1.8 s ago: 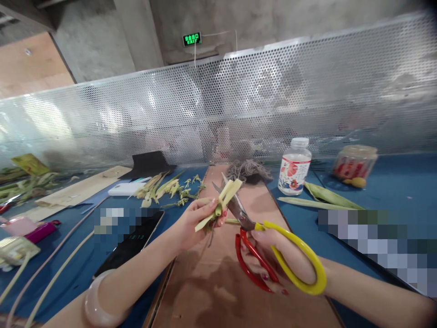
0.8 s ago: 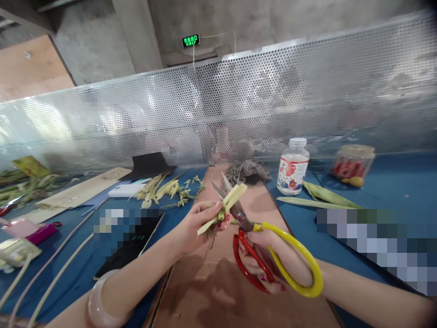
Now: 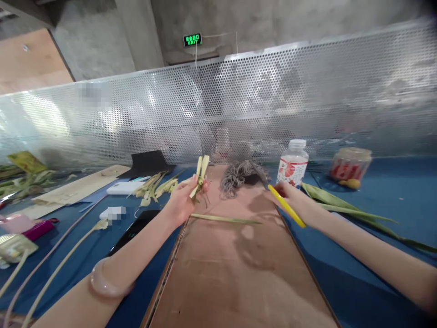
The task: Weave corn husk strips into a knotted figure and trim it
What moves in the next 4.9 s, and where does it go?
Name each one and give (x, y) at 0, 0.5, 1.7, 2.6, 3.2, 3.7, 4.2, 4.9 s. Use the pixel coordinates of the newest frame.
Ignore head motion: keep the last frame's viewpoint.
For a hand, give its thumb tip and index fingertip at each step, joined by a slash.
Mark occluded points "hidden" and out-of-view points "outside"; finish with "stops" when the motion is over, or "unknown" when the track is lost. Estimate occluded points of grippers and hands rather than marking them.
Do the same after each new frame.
woven corn husk figure: (200, 181) (187, 176) (243, 229) (239, 230) (238, 232) (242, 229) (240, 230) (238, 231)
scissors with red and yellow handles: (275, 213) (280, 204) (284, 205) stops
left hand: (198, 174)/(203, 181) (189, 171)/(192, 176) (245, 225)/(249, 232) (247, 239)/(245, 227) (250, 240)/(243, 236) (245, 222)/(247, 233) (246, 226)/(244, 232) (244, 227)/(248, 234)

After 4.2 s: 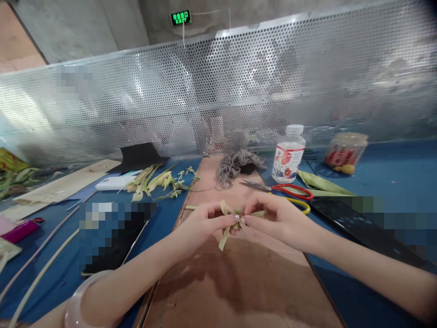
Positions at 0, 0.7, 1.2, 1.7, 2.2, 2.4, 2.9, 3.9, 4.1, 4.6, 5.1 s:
woven corn husk figure: (234, 222) (232, 223) (217, 205) (225, 211) (218, 199) (227, 200) (226, 217) (226, 216) (226, 217) (225, 219) (232, 210)
left hand: (240, 218)/(238, 224) (238, 219)/(243, 225) (219, 195)/(222, 204) (228, 200)/(231, 214) (219, 191)/(225, 194) (228, 199)/(231, 205) (238, 218)/(242, 220) (235, 219)/(237, 205) (235, 222)/(245, 205) (237, 222)/(244, 215) (235, 207)/(235, 210)
right hand: (242, 219)/(243, 220) (244, 221)/(238, 227) (235, 215)/(231, 215) (229, 222)/(230, 229) (243, 207)/(243, 216) (261, 188)/(261, 196) (240, 224)/(243, 235) (250, 227)/(251, 237) (251, 228)/(253, 237) (250, 228)/(253, 237) (248, 222)/(237, 221)

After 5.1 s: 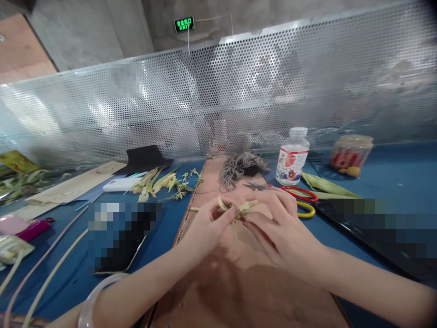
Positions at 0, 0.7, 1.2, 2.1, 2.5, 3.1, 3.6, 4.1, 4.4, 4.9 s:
woven corn husk figure: (238, 211) (238, 210) (244, 222) (245, 228) (242, 229) (244, 229) (247, 236) (250, 235) (249, 236) (245, 233)
left hand: (241, 208)/(241, 212) (239, 205)/(240, 205) (243, 219)/(245, 221) (246, 226)/(245, 231) (245, 229)/(245, 234) (247, 229)/(246, 236) (248, 233)/(248, 236) (250, 235)/(250, 230) (248, 234)/(249, 235) (253, 236)/(248, 239)
right hand: (254, 223)/(243, 222) (251, 222)/(246, 227) (254, 223)/(256, 235) (261, 231)/(261, 240) (265, 239)/(264, 247) (265, 233)/(252, 242) (260, 237)/(257, 247) (264, 237)/(257, 242) (261, 236)/(255, 242) (261, 236)/(264, 249)

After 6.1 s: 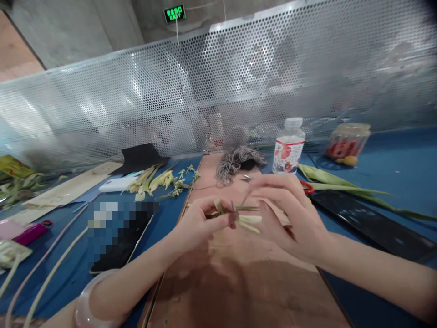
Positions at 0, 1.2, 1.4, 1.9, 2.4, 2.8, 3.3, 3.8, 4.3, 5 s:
woven corn husk figure: (232, 217) (228, 218) (227, 217) (230, 214) (231, 215) (230, 219) (233, 219) (235, 226) (236, 229) (233, 221)
left hand: (238, 217)/(235, 220) (236, 206)/(231, 210) (236, 206)/(232, 211) (236, 204)/(233, 209) (235, 203)/(231, 211) (240, 211)/(235, 215) (240, 209)/(236, 214) (245, 216)/(245, 222) (246, 223)/(244, 226) (237, 212)/(237, 214)
right hand: (260, 210)/(246, 205) (242, 220)/(240, 222) (241, 216)/(240, 222) (236, 207)/(241, 224) (238, 208)/(239, 221) (240, 208)/(233, 209) (241, 204)/(238, 208) (241, 209)/(237, 214) stops

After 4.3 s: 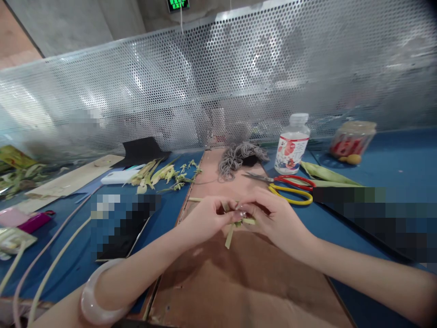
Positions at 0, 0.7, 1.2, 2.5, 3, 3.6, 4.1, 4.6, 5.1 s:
woven corn husk figure: (238, 221) (235, 214) (236, 209) (239, 213) (234, 209) (230, 209) (233, 216) stops
left hand: (249, 215)/(246, 219) (240, 205)/(239, 206) (235, 201)/(235, 203) (238, 203)/(238, 206) (236, 197)/(236, 200) (235, 197)/(234, 200) (235, 199)/(236, 203) (236, 198)/(233, 202) (240, 197)/(234, 203)
right hand: (245, 203)/(238, 209) (243, 205)/(237, 208) (242, 208)/(236, 210) (246, 209)/(236, 208) (248, 207)/(244, 212) (244, 213)/(238, 211) (245, 218)/(233, 211) (245, 216)/(241, 216) (249, 216)/(245, 219)

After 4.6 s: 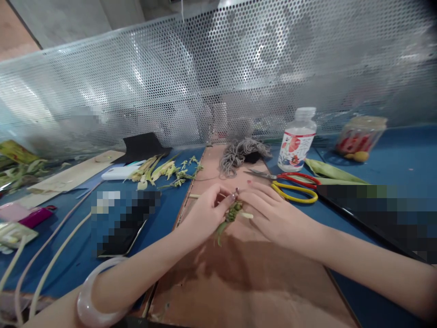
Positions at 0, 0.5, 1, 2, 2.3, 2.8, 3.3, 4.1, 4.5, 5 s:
woven corn husk figure: (231, 214) (234, 215) (238, 214) (245, 221) (242, 218) (245, 229) (244, 230) (246, 234) (248, 236) (249, 238)
left hand: (239, 195)/(235, 200) (243, 195)/(237, 201) (241, 197)/(236, 201) (239, 209)/(237, 214) (240, 207)/(236, 212) (238, 216)/(237, 220) (241, 216)/(239, 221) (243, 218)/(239, 224) (244, 220)/(238, 225) (244, 221)/(245, 229)

